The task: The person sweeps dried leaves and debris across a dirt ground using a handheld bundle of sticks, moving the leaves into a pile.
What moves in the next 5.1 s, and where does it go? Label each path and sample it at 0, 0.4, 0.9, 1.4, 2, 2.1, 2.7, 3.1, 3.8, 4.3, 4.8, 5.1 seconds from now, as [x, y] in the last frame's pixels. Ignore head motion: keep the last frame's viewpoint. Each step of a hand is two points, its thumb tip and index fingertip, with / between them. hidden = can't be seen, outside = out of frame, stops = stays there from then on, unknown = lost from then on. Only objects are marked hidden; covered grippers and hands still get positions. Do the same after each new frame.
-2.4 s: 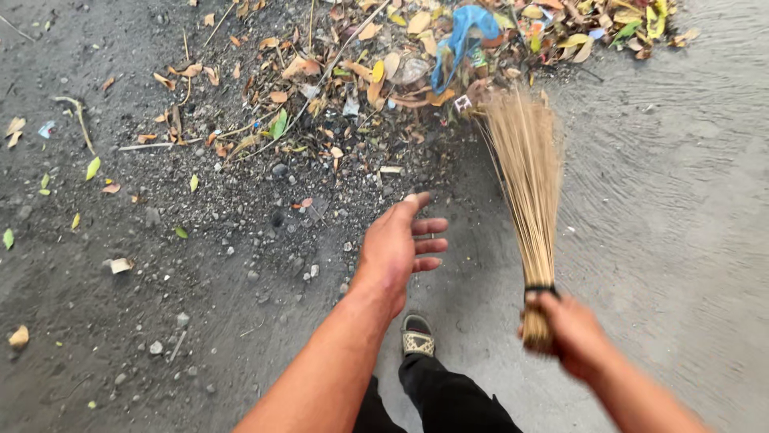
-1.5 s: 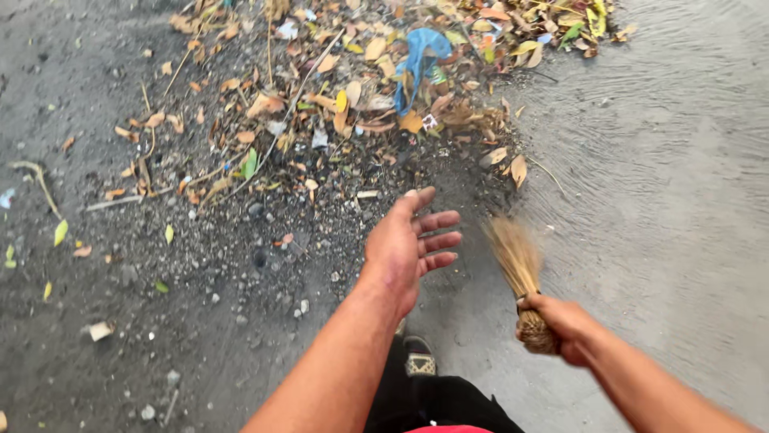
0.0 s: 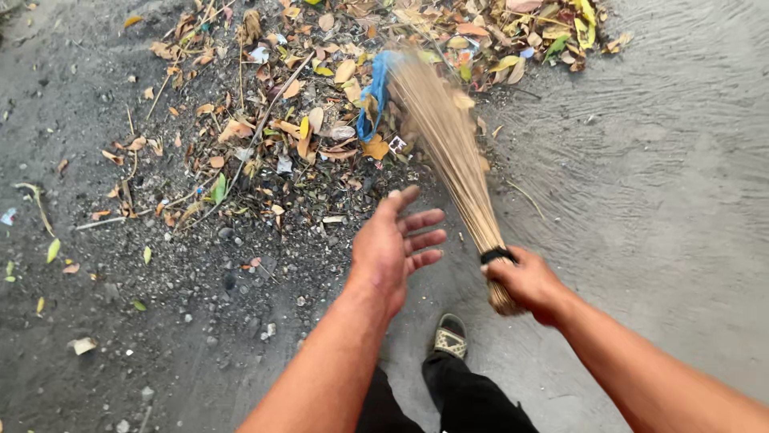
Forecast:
stick broom: [459, 180] [507, 241] [510, 254] [501, 240] [517, 293] [501, 329] [361, 318] [353, 367] [470, 309] [503, 202] [559, 203] [541, 119]
pile of dried leaves and debris: [396, 66] [377, 77] [377, 77] [351, 83] [365, 77] [365, 77] [365, 77] [152, 237] [266, 170] [419, 78] [482, 27] outside
left hand: [397, 196]/[416, 190] [397, 194]/[416, 186] [373, 200]/[393, 191] [352, 210]/[371, 199] [330, 234]/[351, 218] [328, 234]/[352, 218] [196, 324]/[235, 292] [149, 365]/[193, 327] [290, 321]/[322, 290] [427, 225]/[437, 209] [465, 159]/[465, 149] [468, 151]/[463, 146]
right hand: [488, 267]/[489, 265] [506, 271]/[511, 280] [510, 315]/[518, 312] [503, 321]/[513, 311] [516, 366]/[532, 356] [503, 374]/[516, 378] [373, 352]/[381, 355] [393, 432]/outside [504, 376]/[501, 374] [532, 233]/[528, 239] [560, 217]/[561, 224] [580, 190]/[572, 187]

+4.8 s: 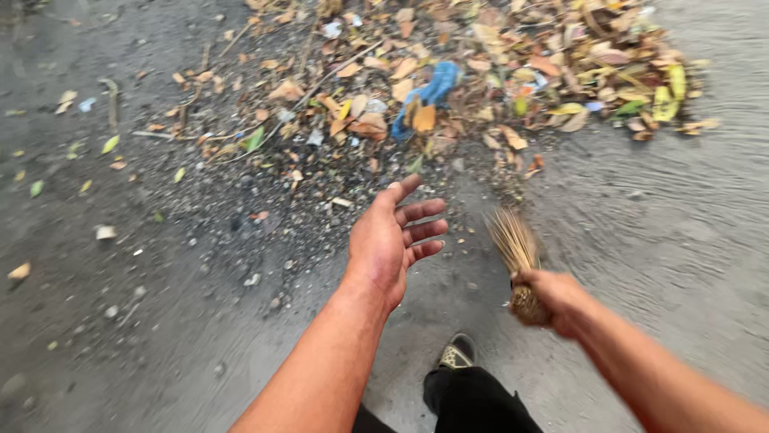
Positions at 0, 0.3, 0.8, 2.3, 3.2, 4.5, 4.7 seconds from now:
stick broom: [519, 262] [527, 176] [520, 207] [559, 174] [572, 156] outside [743, 142]
pile of dried leaves and debris: [451, 72] [491, 60] [505, 43] outside outside outside outside
left hand: [394, 189]/[413, 180] [403, 184]/[415, 177] [463, 172]/[476, 170] [452, 41]/[471, 50] [532, 62]/[537, 69] outside [751, 153]/[753, 175]
right hand: [514, 276]/[515, 284] [538, 257]/[536, 251] [545, 264]/[540, 263] [549, 241]/[558, 241] [589, 197]/[585, 199] outside outside

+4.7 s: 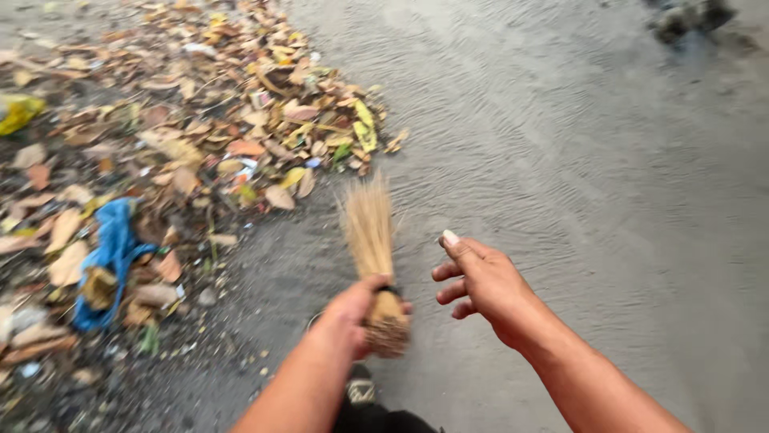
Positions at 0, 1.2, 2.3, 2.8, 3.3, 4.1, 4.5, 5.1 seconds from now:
stick broom: [375, 265] [188, 150] [348, 169] [339, 172] [346, 162] [291, 173] [353, 115] [375, 97]
pile of dried leaves and debris: [180, 144] [172, 75] [193, 89] [193, 89] [193, 89] [196, 66] [242, 18] [341, 6]
left hand: [384, 276]/[397, 291] [226, 165]/[214, 166] [350, 171]/[354, 179] [342, 173]/[345, 184] [351, 164]/[357, 170] [285, 174]/[295, 185] [373, 126]/[366, 134] [390, 99]/[384, 104]
right hand: [448, 240]/[439, 255] [375, 93]/[372, 107] [439, 69]/[433, 85] [406, 86]/[403, 100] [410, 86]/[413, 102] [412, 94]/[414, 108] [455, 55]/[442, 79] outside/[550, 21]

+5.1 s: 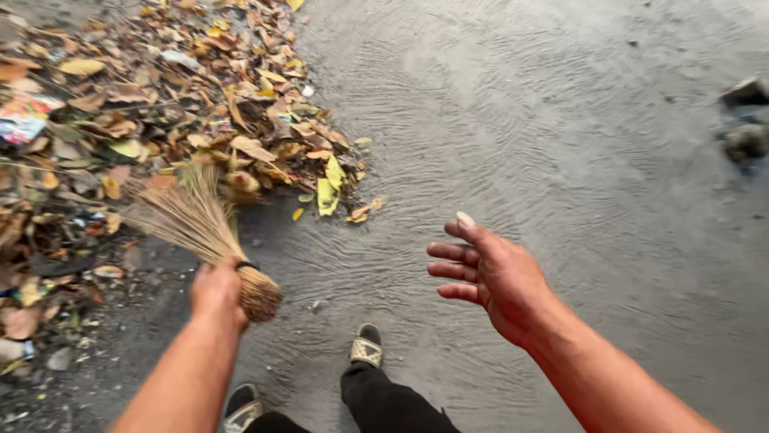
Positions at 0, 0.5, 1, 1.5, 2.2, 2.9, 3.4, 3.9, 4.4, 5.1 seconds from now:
stick broom: [210, 243] [264, 281] [372, 267] [329, 219] [283, 185] [270, 148] [364, 170] [427, 160] [463, 138] [405, 111]
pile of dried leaves and debris: [150, 132] [179, 125] [179, 125] [198, 111] [187, 111] [188, 97] [192, 88] stops
large yellow-green leaf: [329, 186] [329, 186] [329, 186] [329, 186] [340, 141] [276, 84] [247, 124] stops
left hand: [231, 252]/[232, 248] [259, 281]/[269, 286] [360, 270]/[374, 283] [364, 247]/[341, 241] [318, 204]/[299, 194] [309, 172]/[294, 171] [369, 167]/[370, 178] [427, 155]/[434, 168] [457, 144]/[465, 153] [400, 115]/[407, 122]
right hand: [467, 216]/[448, 227] [461, 223]/[444, 232] [492, 185]/[454, 207] [553, 180]/[505, 201] [552, 176]/[505, 198] [507, 109]/[472, 140] [511, 80]/[480, 115] [549, 36]/[518, 70] [550, 42]/[521, 76] [479, 14]/[457, 53]

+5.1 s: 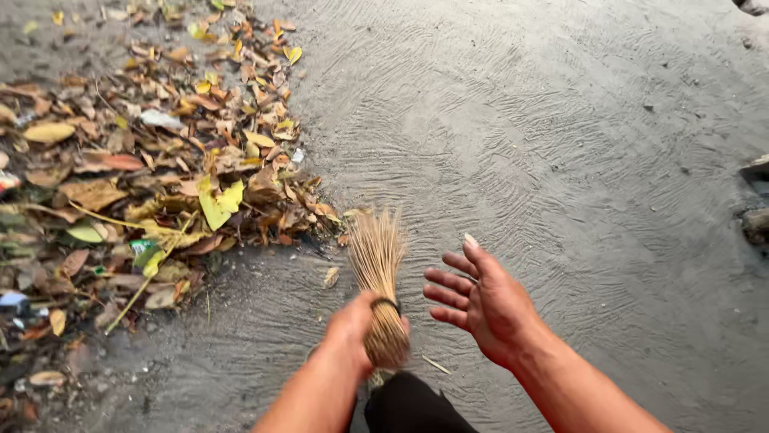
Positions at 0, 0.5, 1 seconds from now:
stick broom: [380, 286] [269, 268] [300, 290]
pile of dried leaves and debris: [144, 174] [117, 178] [116, 182]
large yellow-green leaf: [220, 202] [172, 165] [205, 154]
left hand: [372, 294]/[382, 297] [296, 279]/[292, 276] [316, 299]/[316, 296]
right hand: [471, 240]/[444, 256] [437, 211]/[416, 234] [460, 196]/[432, 216]

